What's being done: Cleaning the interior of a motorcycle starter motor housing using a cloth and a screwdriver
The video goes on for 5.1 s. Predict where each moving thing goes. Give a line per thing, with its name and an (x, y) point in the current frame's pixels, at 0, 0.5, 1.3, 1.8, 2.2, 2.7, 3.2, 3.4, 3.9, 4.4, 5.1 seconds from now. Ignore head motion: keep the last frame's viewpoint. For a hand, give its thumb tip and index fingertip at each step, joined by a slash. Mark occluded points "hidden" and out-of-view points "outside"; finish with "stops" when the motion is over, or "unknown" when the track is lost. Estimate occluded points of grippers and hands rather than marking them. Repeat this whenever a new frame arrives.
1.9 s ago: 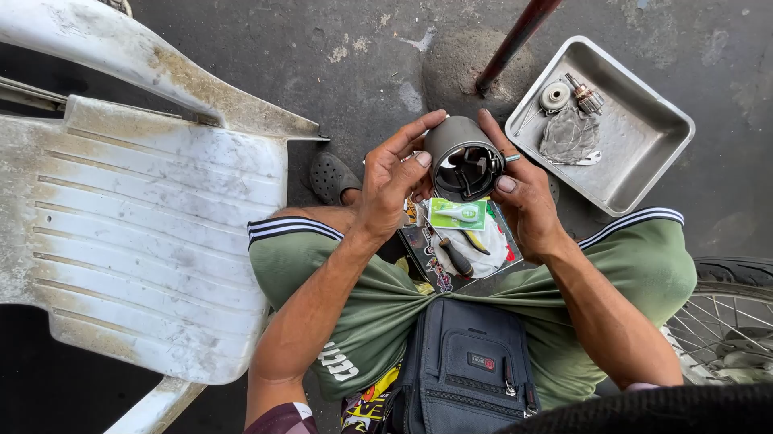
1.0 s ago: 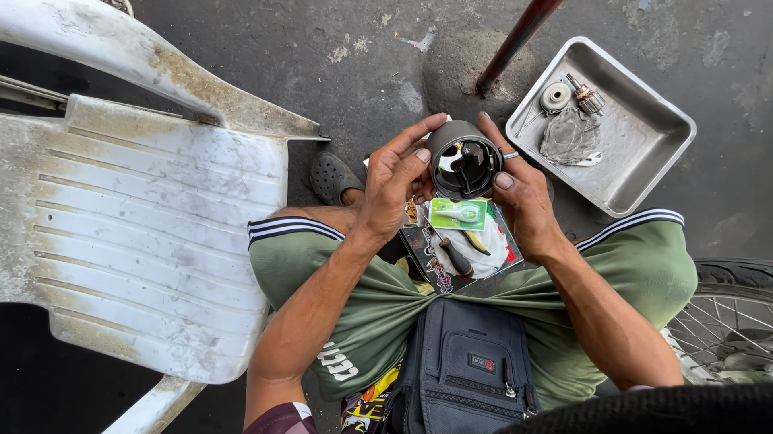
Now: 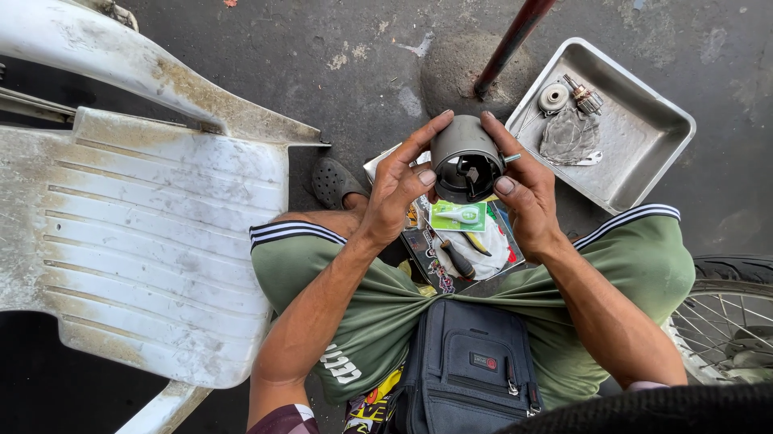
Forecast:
silver cylindrical starter motor housing: (465, 159) (453, 157) (415, 166) (429, 170) (421, 173) (425, 169) (418, 165) (414, 167) (420, 171) (408, 160) (407, 164)
dark curved magnet piece: hidden hidden hidden hidden hidden hidden hidden hidden hidden (410, 204) (410, 221)
left hand: (431, 177)/(442, 121) (480, 216)/(422, 114) (371, 143)/(426, 115) (391, 187)/(418, 106) (392, 155)/(423, 120) (403, 152)/(418, 119) (396, 148)/(402, 116) (389, 148)/(401, 119) (406, 153)/(405, 112) (379, 144)/(401, 111) (376, 146)/(402, 106)
right hand: (506, 183)/(495, 113) (495, 192)/(493, 130) (474, 210)/(469, 182) (429, 232)/(439, 213) (419, 228)/(438, 215) (415, 220)/(442, 219) (417, 213)/(430, 208) (412, 217)/(423, 206) (413, 219)/(432, 216) (404, 218)/(413, 162) (404, 236)/(411, 200)

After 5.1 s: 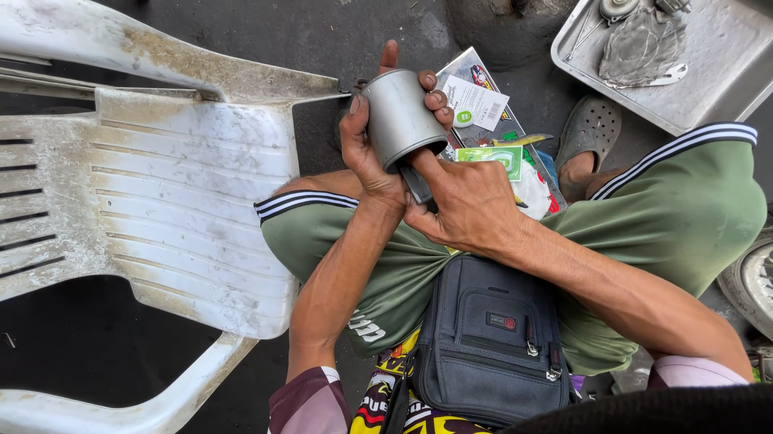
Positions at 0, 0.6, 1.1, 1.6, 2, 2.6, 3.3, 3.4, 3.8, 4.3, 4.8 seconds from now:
silver cylindrical starter motor housing: (402, 119) (352, 120) (371, 143) (366, 127) (349, 115) (324, 128) (315, 95) (320, 93) (319, 117) (318, 134) (340, 132)
dark curved magnet piece: (415, 183) (457, 211) (409, 229) (428, 245) (444, 258) (513, 117) (490, 144) (486, 149) (460, 181) (410, 193) (407, 193)
small white glue tube with green label: (461, 108) (461, 108) (461, 108) (461, 108) (461, 108) (461, 108) (472, 100) (464, 85) (409, 158) (387, 173) (389, 174)
left hand: (361, 103)/(392, 47) (302, 113)/(333, 24) (325, 139)/(348, 36) (317, 123)/(345, 27) (299, 110)/(329, 32) (270, 113)/(298, 84) (261, 87)/(279, 47) (265, 82)/(284, 46) (263, 114)/(285, 37) (269, 130)/(310, 94) (284, 121)/(350, 81)
right hand: (410, 201)/(415, 159) (441, 204)/(445, 190) (400, 229)/(401, 215) (412, 265)/(423, 261) (430, 257)/(437, 249) (495, 119)/(493, 116) (467, 106)/(465, 93) (464, 99)/(461, 85) (414, 171)/(428, 164) (383, 169)/(381, 176) (378, 169)/(384, 177)

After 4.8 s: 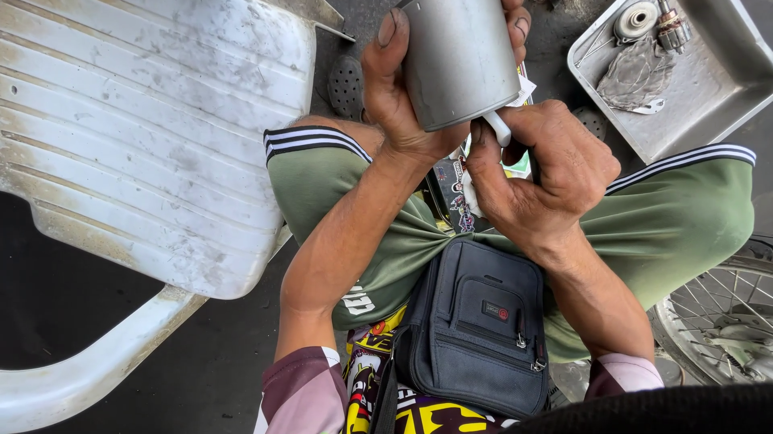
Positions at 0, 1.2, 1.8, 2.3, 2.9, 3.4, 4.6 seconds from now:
silver cylindrical starter motor housing: (458, 60) (462, 68) (462, 68) (456, 65) (454, 61) (444, 48) (462, 52)
dark curved magnet piece: (517, 154) (513, 162) (512, 160) (534, 167) (541, 169) (566, 154) (526, 158)
small white glue tube with green label: (498, 128) (492, 134) (491, 132) (492, 134) (487, 137) (490, 111) (483, 129)
left hand: (392, 24)/outside (395, 32)/(489, 11) (398, 31)/(484, 12) (394, 28)/(473, 11) (392, 27)/(446, 2) (381, 7)/outside (403, 14)/(438, 3)
right hand: (487, 119)/(491, 130) (487, 124)/(489, 138) (484, 122)/(491, 138) (492, 127)/(491, 136) (490, 132)/(495, 144) (510, 106)/(519, 101) (498, 119)/(504, 111)

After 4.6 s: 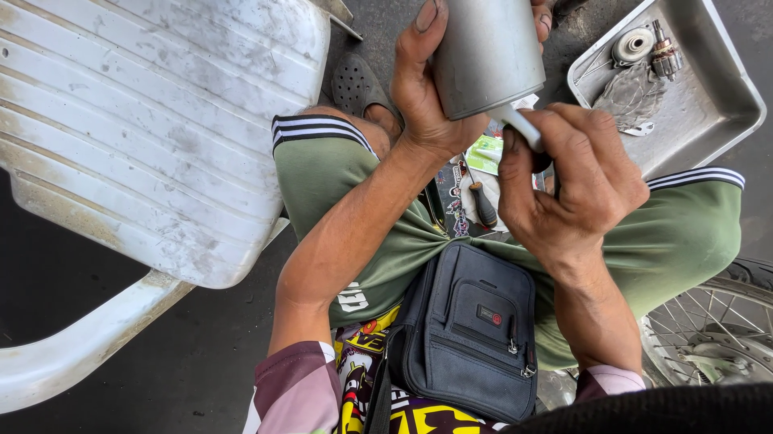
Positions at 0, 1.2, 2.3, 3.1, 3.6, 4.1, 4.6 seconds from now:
silver cylindrical starter motor housing: (486, 53) (456, 29) (457, 41) (454, 32) (451, 29) (473, 50) (479, 56)
dark curved magnet piece: (542, 162) (592, 139) hidden (560, 103) (578, 81) (501, 130) (510, 110)
small white glue tube with green label: (517, 124) (584, 95) (504, 107) (504, 109) (504, 109) hidden hidden
left hand: (432, 10)/(467, 2) outside (394, 9)/outside outside outside (415, 9)/outside (429, 12)/(501, 15)
right hand: (518, 121)/(525, 114) (595, 112)/(601, 77) (504, 109)/(512, 106) (558, 96)/(571, 70) (580, 92)/(585, 67) (524, 145)/(514, 121) (544, 114)/(523, 100)

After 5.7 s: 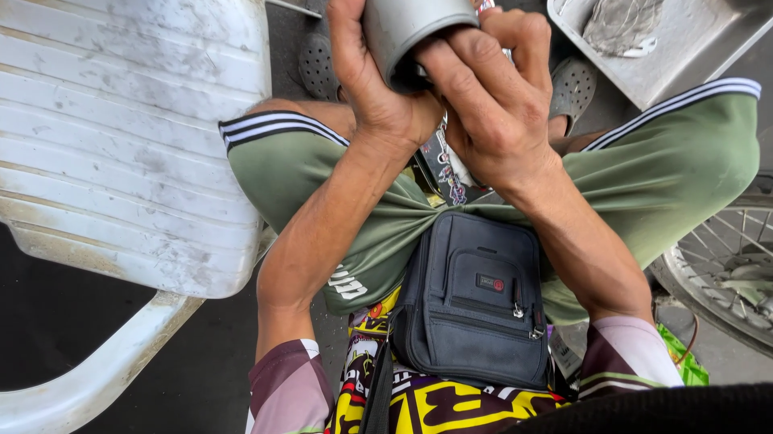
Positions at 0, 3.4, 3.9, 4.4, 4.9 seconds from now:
silver cylindrical starter motor housing: (418, 29) hidden hidden (427, 60) (443, 36)
left hand: outside/(377, 18) (284, 169)/(314, 172) unknown

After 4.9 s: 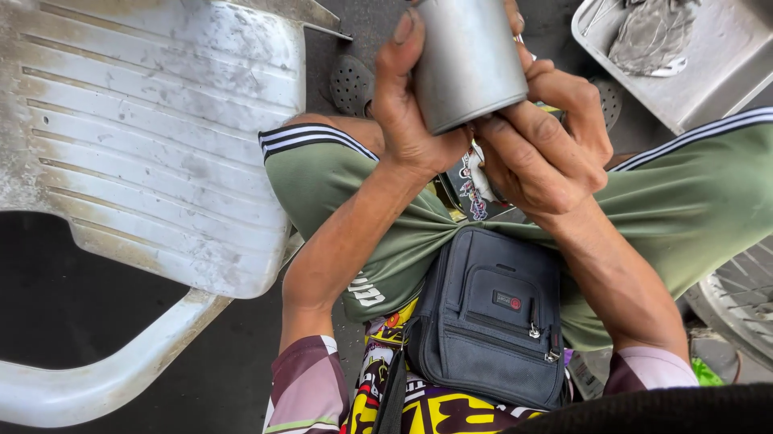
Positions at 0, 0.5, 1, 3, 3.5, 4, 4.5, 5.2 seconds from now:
silver cylindrical starter motor housing: (467, 63) (463, 54) (476, 64) (457, 78) (465, 74) (461, 54) (463, 63) (476, 68)
left hand: (412, 24)/(492, 10) (416, 16)/(474, 2) (419, 21)/(506, 28) (399, 35)/(487, 51) (404, 39)/(510, 52) (413, 23)/outside (409, 32)/(488, 26) (414, 35)/(514, 40)
right hand: (489, 118)/(480, 116) (473, 101)/(478, 102) (497, 85)/(480, 92) (496, 103)/(459, 104) (483, 94)/(463, 104) (470, 102)/(478, 117) (487, 107)/(473, 127) (513, 113)/(480, 126)

